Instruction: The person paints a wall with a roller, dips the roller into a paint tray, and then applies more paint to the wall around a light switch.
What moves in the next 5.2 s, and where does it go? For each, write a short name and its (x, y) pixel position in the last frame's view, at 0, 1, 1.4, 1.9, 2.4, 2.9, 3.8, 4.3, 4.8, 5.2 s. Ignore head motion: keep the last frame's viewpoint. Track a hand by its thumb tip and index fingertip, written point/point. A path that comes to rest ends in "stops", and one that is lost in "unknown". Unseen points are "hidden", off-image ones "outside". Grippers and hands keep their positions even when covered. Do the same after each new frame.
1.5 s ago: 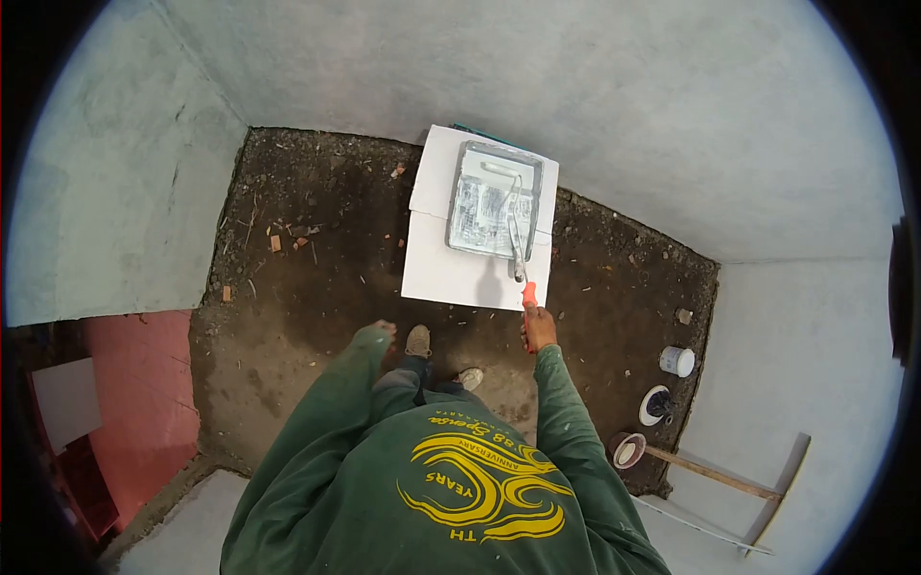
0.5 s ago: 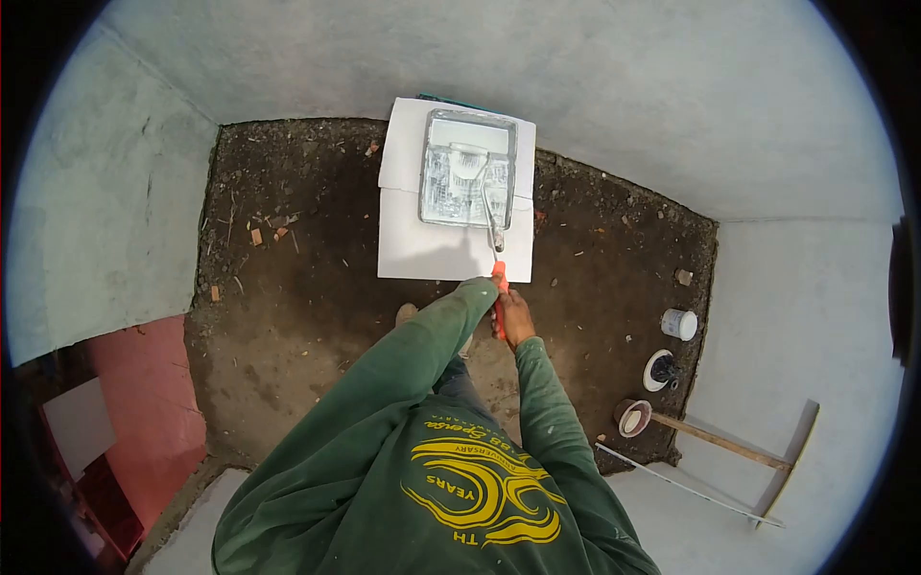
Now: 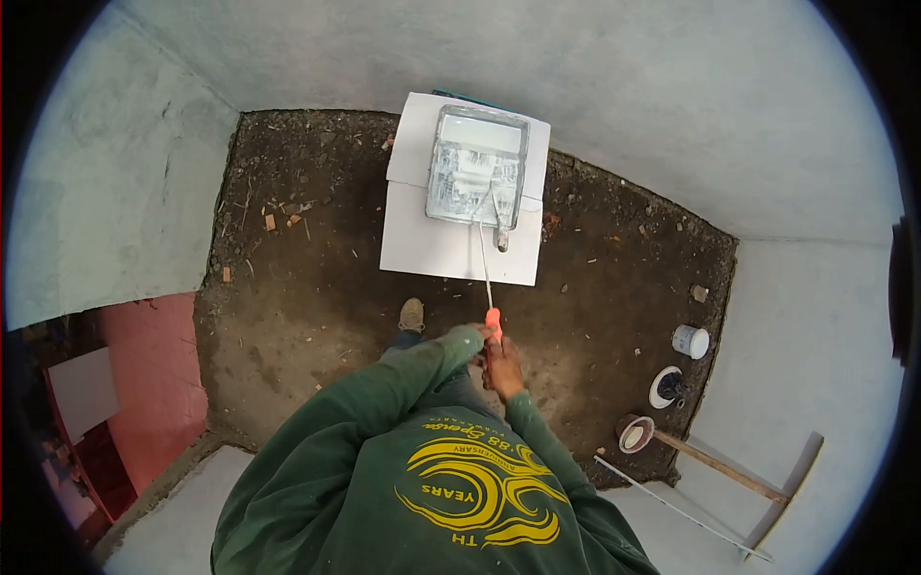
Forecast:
long paint roller with orange handle: (484, 256) (505, 227) (478, 258) (483, 240) (299, 177) (134, 192) (96, 168) (104, 161) (100, 160) (90, 156)
left hand: (495, 323)/(495, 334) (514, 305)/(513, 314) (492, 321)/(493, 332) (498, 321)/(500, 322) (396, 302)/(403, 292) (227, 273)/(234, 259) (156, 173)/(166, 169) (167, 161)/(173, 159) (159, 158)/(165, 155) (150, 152)/(155, 150)
right hand: (493, 335)/(490, 345) (516, 294)/(511, 306) (488, 335)/(485, 345) (490, 333)/(487, 343) (392, 330)/(395, 316) (219, 290)/(227, 286) (147, 177)/(154, 174) (150, 160)/(155, 157) (145, 155)/(152, 155) (138, 150)/(142, 149)

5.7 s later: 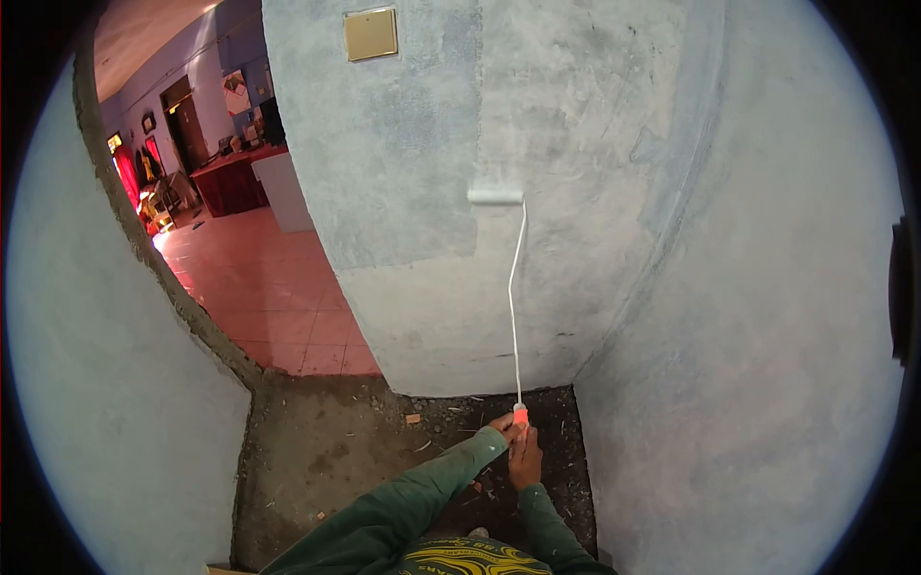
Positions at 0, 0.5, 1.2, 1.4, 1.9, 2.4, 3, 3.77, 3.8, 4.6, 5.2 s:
long paint roller with orange handle: (514, 316) (515, 291) (530, 211) (532, 187) (536, 119) (541, 80) (543, 91) (537, 188) (535, 194) (525, 310) (528, 340)
left hand: (522, 423)/(525, 422) (524, 407)/(527, 408) (542, 345)/(547, 347) (546, 325)/(550, 328) (556, 261)/(557, 268) (565, 222)/(565, 232) (564, 234)/(563, 242) (551, 320)/(549, 325) (550, 325)/(549, 331) (539, 412)/(540, 415) (536, 442)/(539, 441)
right hand: (521, 436)/(524, 430) (521, 423)/(525, 416) (540, 367)/(543, 359) (544, 348)/(544, 346) (553, 287)/(549, 291) (564, 250)/(559, 252) (566, 258)/(558, 261) (552, 340)/(545, 343) (551, 346)/(544, 347) (538, 431)/(540, 423) (538, 455)/(537, 454)

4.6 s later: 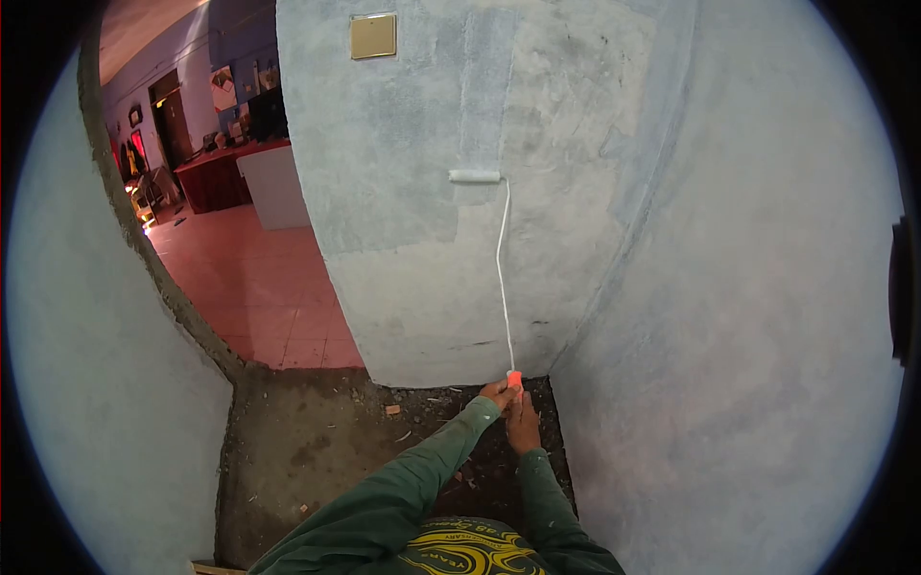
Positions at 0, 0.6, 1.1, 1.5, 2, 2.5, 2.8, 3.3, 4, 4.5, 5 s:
long paint roller with orange handle: (502, 287) (505, 317) (509, 285) (517, 228) (489, 312) (491, 274) (494, 234) (482, 305) (491, 201) (495, 126) (498, 82)
left hand: (517, 384)/(519, 388) (516, 414)/(518, 415) (517, 387)/(520, 389) (527, 341)/(530, 345) (504, 413)/(508, 415) (502, 380)/(506, 384) (505, 352)/(508, 355) (494, 403)/(499, 405) (499, 322)/(504, 328) (509, 250)/(511, 260) (515, 203)/(517, 217)
right hand: (517, 398)/(519, 393) (518, 424)/(517, 425) (520, 396)/(520, 397) (528, 357)/(527, 357) (507, 423)/(506, 425) (502, 393)/(504, 391) (505, 367)/(505, 368) (496, 416)/(495, 419) (499, 341)/(500, 340) (505, 271)/(504, 273) (512, 226)/(508, 232)

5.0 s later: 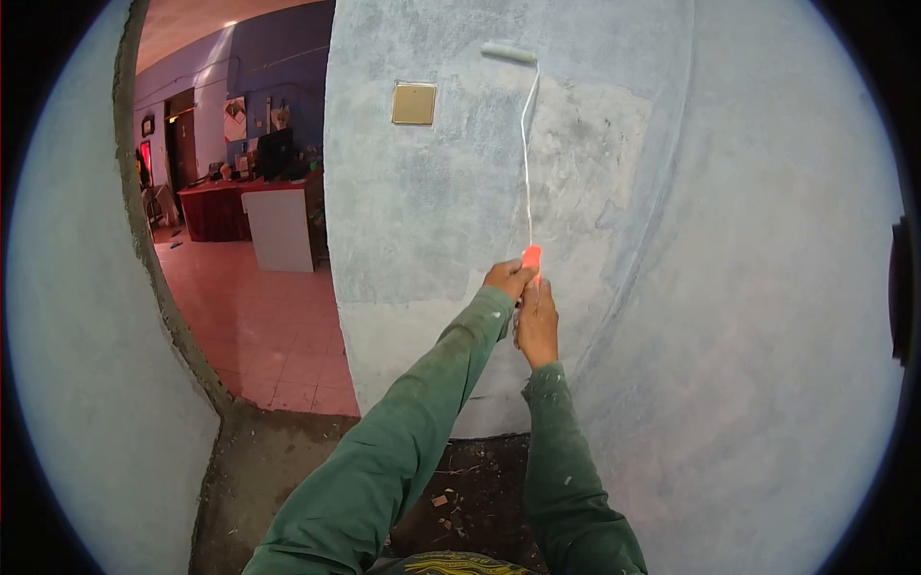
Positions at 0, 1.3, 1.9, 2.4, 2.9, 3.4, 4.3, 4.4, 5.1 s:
long paint roller with orange handle: (527, 167) (514, 169) (492, 267) (485, 349) (504, 359) (511, 330) (508, 348) stops
left hand: (533, 269)/(533, 280) (517, 276)/(519, 287) (499, 369)/(500, 379) (497, 438)/(499, 443) (512, 448)/(513, 451) (520, 423)/(521, 427) (524, 432)/(523, 436) stops
right hand: (533, 287)/(527, 293) (520, 295)/(515, 302) (500, 385)/(500, 387) (499, 452)/(501, 453) (520, 459)/(520, 460) (530, 433)/(530, 433) (531, 443)/(529, 443) stops

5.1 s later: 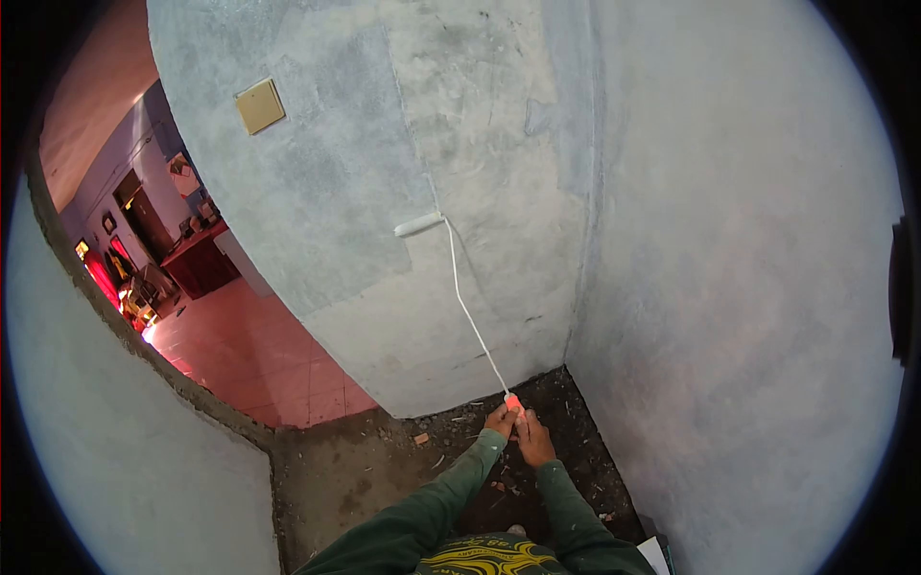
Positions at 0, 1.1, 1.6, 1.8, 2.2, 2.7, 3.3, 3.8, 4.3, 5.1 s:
long paint roller with orange handle: (469, 316) (434, 192) (414, 122) (402, 90) (413, 127) (382, 68) (408, 125) (441, 220) (463, 294) (464, 324)
left hand: (516, 405)/(520, 408) (491, 304)/(497, 308) (475, 235)/(482, 242) (468, 202)/(478, 210) (479, 243)/(486, 251) (445, 176)/(454, 189) (465, 238)/(472, 251) (487, 330)/(494, 336) (503, 388)/(507, 392) (528, 434)/(521, 438)
right hand: (520, 419)/(523, 417) (498, 323)/(500, 325) (483, 253)/(483, 265) (476, 224)/(476, 238) (482, 266)/(484, 270) (445, 198)/(447, 209) (470, 262)/(471, 269) (493, 350)/(493, 351) (506, 406)/(509, 402) (523, 459)/(536, 444)

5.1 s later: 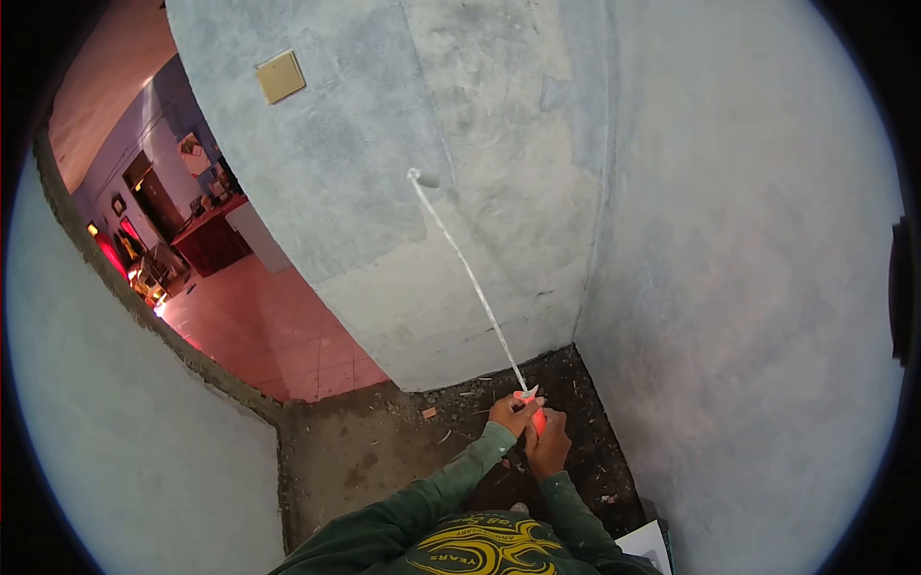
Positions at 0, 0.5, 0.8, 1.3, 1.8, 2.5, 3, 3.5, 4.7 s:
long paint roller with orange handle: (478, 289) (472, 300) (471, 292) (465, 287) (450, 248) (451, 255) (460, 278) (451, 247) (476, 288)
left hand: (538, 401)/(531, 406) (517, 402)/(517, 406) (510, 390)/(507, 393) (499, 381)/(497, 385) (486, 352)/(484, 355) (479, 354)/(478, 359) (489, 370)/(486, 374) (483, 346)/(480, 351) (521, 402)/(520, 393)
right hand: (532, 426)/(546, 411) (512, 424)/(518, 417) (511, 406)/(514, 404) (499, 397)/(503, 395) (487, 367)/(495, 365) (482, 367)/(489, 365) (488, 385)/(495, 379) (483, 361)/(490, 361) (508, 419)/(517, 417)

